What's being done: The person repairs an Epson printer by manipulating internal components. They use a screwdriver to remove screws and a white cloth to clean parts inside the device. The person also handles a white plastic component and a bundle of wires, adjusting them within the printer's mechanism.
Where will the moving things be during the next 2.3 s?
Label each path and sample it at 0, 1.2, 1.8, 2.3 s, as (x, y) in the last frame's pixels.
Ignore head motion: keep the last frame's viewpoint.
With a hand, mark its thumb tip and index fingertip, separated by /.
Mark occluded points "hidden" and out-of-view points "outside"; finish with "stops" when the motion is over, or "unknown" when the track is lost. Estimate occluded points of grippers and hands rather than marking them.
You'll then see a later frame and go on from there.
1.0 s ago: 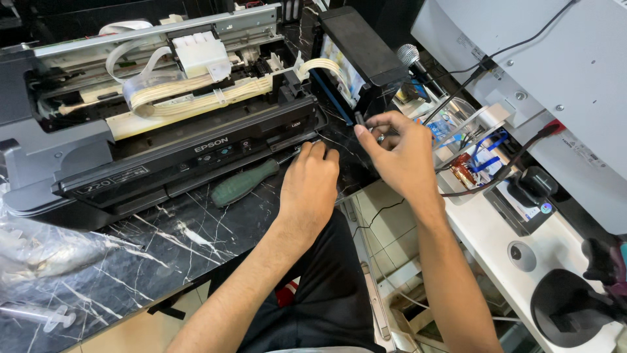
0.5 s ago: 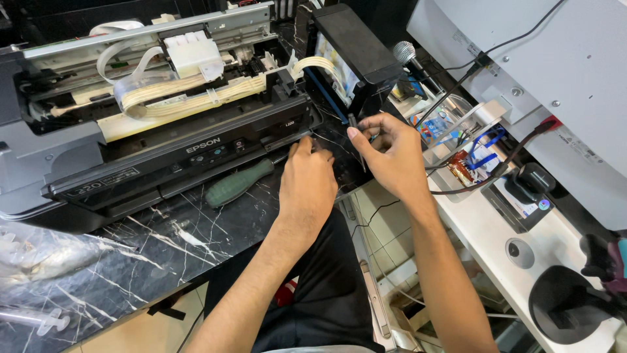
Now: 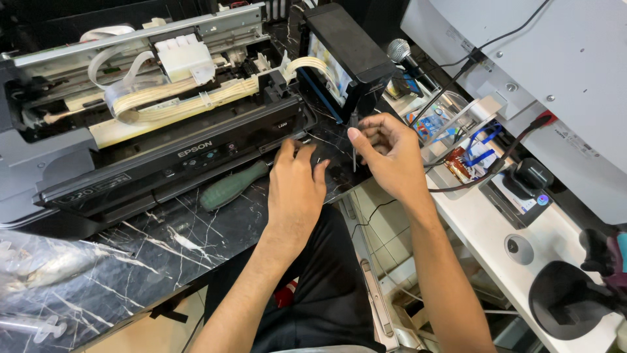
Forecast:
small black screwdriver: (354, 129) (333, 98) (276, 30) (225, 33)
small metal screw: hidden (268, 99) (213, 49) hidden
left hand: (324, 162)/(314, 148) (255, 102)/(247, 68) (212, 52)/(201, 23) (210, 105)/(201, 41)
right hand: (350, 132)/(356, 128) (282, 99)/(280, 99) (215, 47)/(219, 33) (204, 56)/(220, 51)

